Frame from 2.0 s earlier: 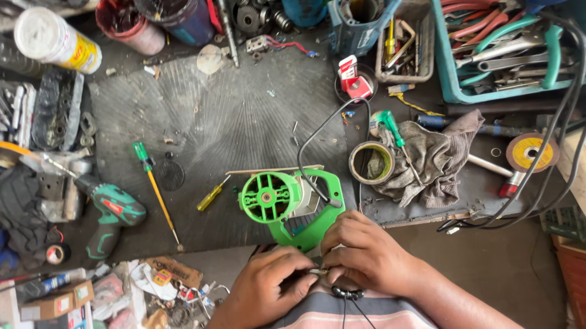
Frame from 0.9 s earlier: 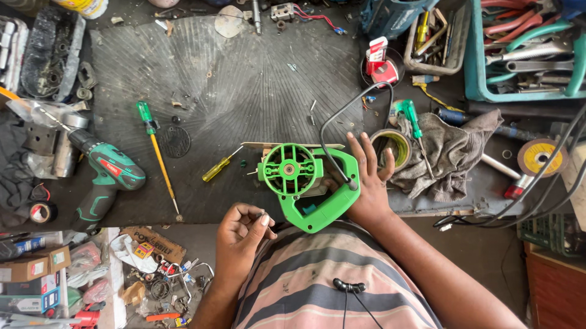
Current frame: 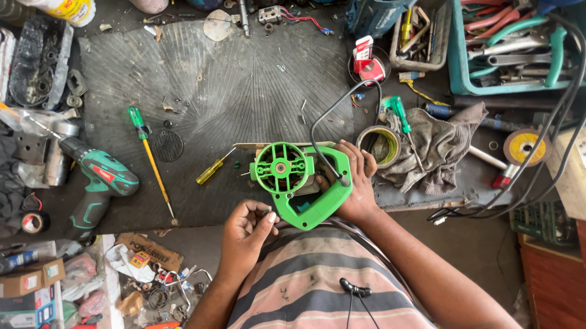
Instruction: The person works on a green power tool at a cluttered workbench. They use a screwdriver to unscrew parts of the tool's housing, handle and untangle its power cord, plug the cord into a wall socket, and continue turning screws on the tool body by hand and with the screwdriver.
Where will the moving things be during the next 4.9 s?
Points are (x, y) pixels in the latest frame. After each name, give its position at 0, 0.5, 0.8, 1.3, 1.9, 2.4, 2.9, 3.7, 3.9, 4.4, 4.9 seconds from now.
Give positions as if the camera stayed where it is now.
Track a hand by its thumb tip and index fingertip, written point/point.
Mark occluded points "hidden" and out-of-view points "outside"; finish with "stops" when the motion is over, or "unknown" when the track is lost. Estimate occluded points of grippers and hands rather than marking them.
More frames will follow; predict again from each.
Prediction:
green circular saw: (297, 180) (290, 182) (270, 187) (232, 193) (192, 198) (221, 188) (231, 185) (236, 183) (235, 183) (232, 179) (233, 175)
small carbon brush: (274, 216) (237, 215) hidden hidden hidden hidden (178, 99) stops
small carbon brush: (169, 109) (169, 109) (169, 109) (169, 109) (169, 109) (169, 109) (193, 108) (227, 109) stops
left hand: (271, 217)/(270, 212) (202, 224)/(202, 218) (150, 232)/(152, 225) (86, 225)/(94, 216) (133, 192)/(156, 206) (106, 129)/(92, 111) (113, 112)/(104, 85) (101, 99)/(96, 92) (93, 102)/(102, 99) outside (20, 166)/(23, 135)
right hand: (319, 181)/(323, 162) (302, 188)/(309, 158) (277, 192)/(279, 167) (246, 199)/(247, 181) (160, 250)/(149, 239) (225, 227)/(229, 210) (228, 219)/(239, 205) (226, 218)/(239, 209) (225, 218)/(237, 210) (221, 214)/(235, 208) (223, 209)/(234, 203)

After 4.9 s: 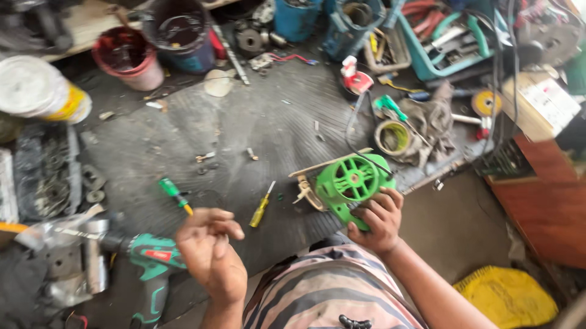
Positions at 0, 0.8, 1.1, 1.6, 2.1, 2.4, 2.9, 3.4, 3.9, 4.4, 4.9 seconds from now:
green circular saw: (353, 186) (440, 147) (445, 153) (455, 158) (450, 170) (447, 174) (433, 190) (426, 178) (411, 151) (411, 151) (340, 112)
black power cord: (353, 114) (408, 88) (464, 89) (460, 104) (464, 107) (387, 115) stops
left hand: (225, 234)/(211, 209) (431, 175)/(409, 107) (429, 174)/(424, 128) (454, 206)/(437, 165) (462, 212)/(445, 167) (465, 215)/(444, 169) (434, 223)/(431, 186) (426, 217)/(414, 178) (411, 204)/(383, 197) (399, 198)/(395, 179) (334, 204)/(325, 182)
right hand: (347, 219)/(353, 211) (439, 156)/(425, 117) (465, 116)/(451, 102) (438, 152)/(429, 133) (433, 156)/(426, 136) (466, 131)/(473, 116) (440, 223)/(450, 184) (432, 208)/(440, 165) (446, 184)/(465, 163) (421, 169)/(428, 144) (334, 98)/(344, 92)

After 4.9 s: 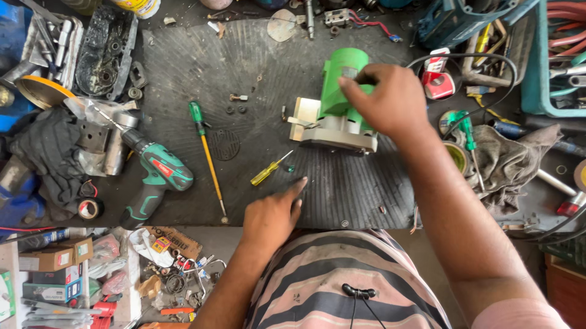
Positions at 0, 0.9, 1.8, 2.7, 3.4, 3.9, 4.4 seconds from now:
green circular saw: (343, 105) (330, 194) (325, 193) (347, 184) stops
red test lead: (23, 228) (23, 228) hidden hidden outside (143, 239) (256, 254)
left hand: (300, 203)/(301, 176) (265, 218)/(268, 189) (273, 233)/(278, 215) (201, 218)/(204, 206) outside unknown
right hand: (341, 85)/(360, 84) (311, 233)/(326, 212) (335, 232)/(333, 217) (357, 255)/(373, 251) (279, 237)/(274, 239) (260, 271)/(261, 265) (271, 248)/(267, 272)

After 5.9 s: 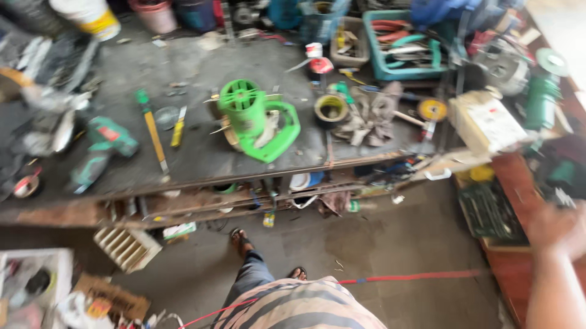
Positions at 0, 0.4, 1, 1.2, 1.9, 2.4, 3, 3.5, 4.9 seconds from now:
red test lead: (220, 311) (219, 300) (219, 279) (218, 273) (262, 201) (228, 165) (165, 126) (175, 120) (189, 120)
black test lead: hidden hidden hidden (251, 249) (293, 196) (316, 168) (289, 114) (287, 99) (247, 111)
right hand: (537, 194)/(554, 207) (504, 115)/(524, 93) (469, 94)/(469, 92) (467, 101)/(475, 95) (315, 234)/(302, 221) (306, 187)/(300, 184) (292, 124)/(296, 114) (291, 106)/(294, 95) (257, 120)/(256, 109)

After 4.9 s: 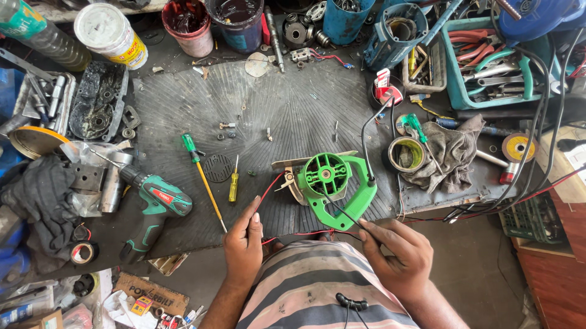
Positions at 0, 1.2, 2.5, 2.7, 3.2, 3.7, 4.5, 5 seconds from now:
black test lead: (353, 219) (368, 222) (368, 227) (367, 220) (356, 221) (351, 220) (372, 226) (366, 223)
right hand: (365, 232)/(366, 221) (375, 230)/(379, 221) (381, 237)/(383, 231) (375, 228)/(378, 221) (361, 229)/(364, 224) (359, 230)/(361, 222) (378, 235)/(383, 229) (370, 229)/(374, 224)

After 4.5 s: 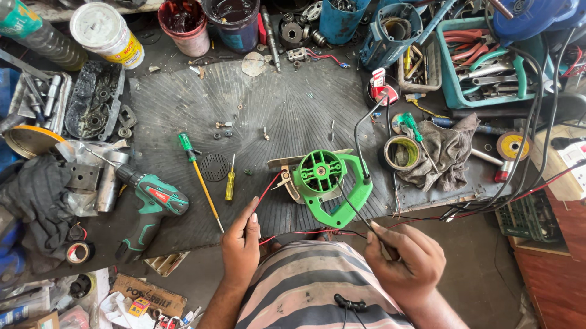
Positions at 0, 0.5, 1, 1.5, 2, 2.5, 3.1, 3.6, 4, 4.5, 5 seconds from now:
black test lead: (366, 222) (360, 220) (360, 220) (360, 218) (356, 218) (358, 219) (432, 215) (441, 232) (432, 231) stops
right hand: (373, 231)/(377, 225) (364, 226)/(368, 220) (365, 227)/(369, 220) (365, 226)/(369, 220) (361, 225)/(365, 219) (362, 223)/(365, 217) (438, 226)/(438, 227) (449, 238)/(445, 238) (440, 235)/(437, 238) (439, 234)/(437, 235) (442, 232)/(440, 234)

